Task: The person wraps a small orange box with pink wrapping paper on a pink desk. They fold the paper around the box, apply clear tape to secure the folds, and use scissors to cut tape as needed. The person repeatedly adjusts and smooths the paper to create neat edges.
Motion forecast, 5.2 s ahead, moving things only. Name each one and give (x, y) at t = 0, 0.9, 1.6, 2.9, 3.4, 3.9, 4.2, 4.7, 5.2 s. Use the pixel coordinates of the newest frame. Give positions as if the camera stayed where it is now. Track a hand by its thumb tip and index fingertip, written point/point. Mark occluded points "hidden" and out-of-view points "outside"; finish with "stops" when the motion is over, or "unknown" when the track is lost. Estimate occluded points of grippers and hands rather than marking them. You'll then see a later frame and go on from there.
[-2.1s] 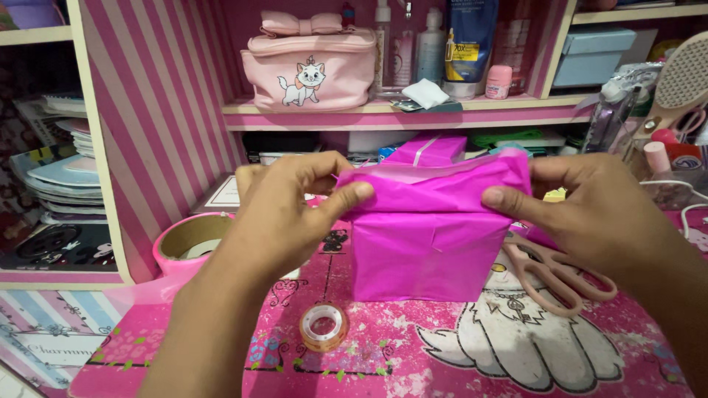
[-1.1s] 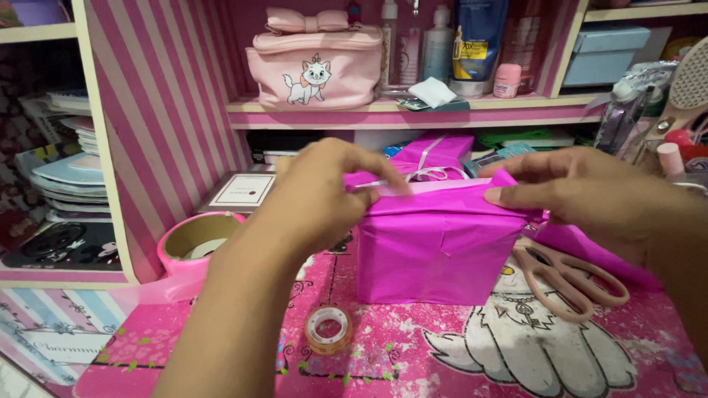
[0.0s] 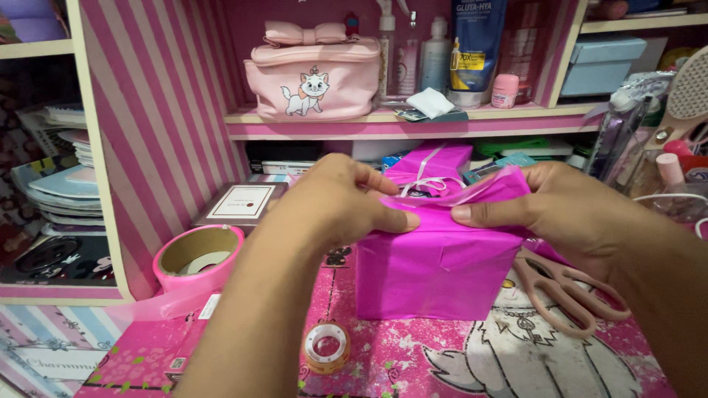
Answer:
box wrapped in pink paper: (435, 256) (431, 263) (427, 263) (442, 266) (449, 266) (433, 265) stops
left hand: (417, 227)/(398, 200) (367, 228)/(381, 216) (348, 232)/(374, 223) (433, 232)/(441, 218) (436, 231)/(445, 219) (397, 238)/(397, 212) (374, 235)/(388, 207) (376, 229)/(381, 217) (382, 230)/(376, 229)
right hand: (464, 213)/(462, 217) (469, 221)/(453, 216) (517, 214)/(495, 228) (508, 235)/(503, 220) (486, 247)/(489, 217) (469, 220)/(494, 226) (478, 243)/(493, 229) (505, 245)/(505, 222) (509, 215)/(515, 226)

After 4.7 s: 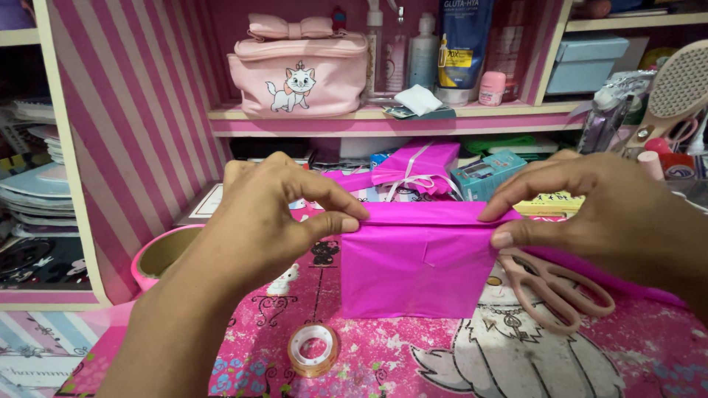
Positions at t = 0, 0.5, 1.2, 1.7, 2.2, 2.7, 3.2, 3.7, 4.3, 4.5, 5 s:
box wrapped in pink paper: (417, 262) (418, 265) (415, 261) (426, 258) (420, 280) (375, 243) (378, 232) (394, 219) (403, 216) (408, 176) (408, 176)
small roll of clear tape: (313, 349) (313, 349) (313, 349) (313, 349) (313, 349) (313, 349) (313, 349) (313, 349) (313, 349) (337, 336) (469, 215)
left hand: (360, 229)/(365, 216) (367, 230)/(360, 228) (367, 211)/(348, 221) (479, 256)/(432, 208) (410, 227)/(405, 220) (468, 278)/(392, 222) (421, 292)/(391, 205) (375, 250)/(405, 182) (346, 368)/(304, 310) (366, 346)/(338, 318) (477, 232)/(488, 236)
right hand: (489, 243)/(489, 220) (493, 213)/(498, 224) (491, 205)/(502, 211) (490, 215)/(487, 218) (457, 264)/(470, 241) (419, 150)/(410, 146) (404, 142)/(411, 147) (433, 152)/(457, 132) (447, 164)/(502, 131) (493, 143)/(511, 148) (499, 207)/(487, 163)

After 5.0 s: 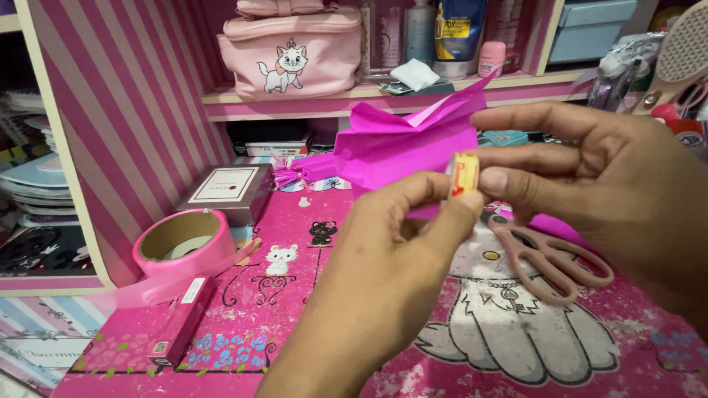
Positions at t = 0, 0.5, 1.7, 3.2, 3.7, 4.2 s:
small roll of clear tape: (465, 177) (486, 188) (527, 136) (514, 134) (473, 161) (480, 159)
left hand: (475, 197)/(488, 202) (464, 181)/(508, 230) (478, 124)/(532, 179) (485, 145)/(531, 214) (501, 169)/(492, 208) (517, 174)/(480, 215)
right hand: (500, 174)/(488, 129) (510, 189)/(498, 142) (580, 95)/(518, 120) (518, 129)/(479, 170) (501, 154)/(488, 150) (507, 132)/(500, 150)

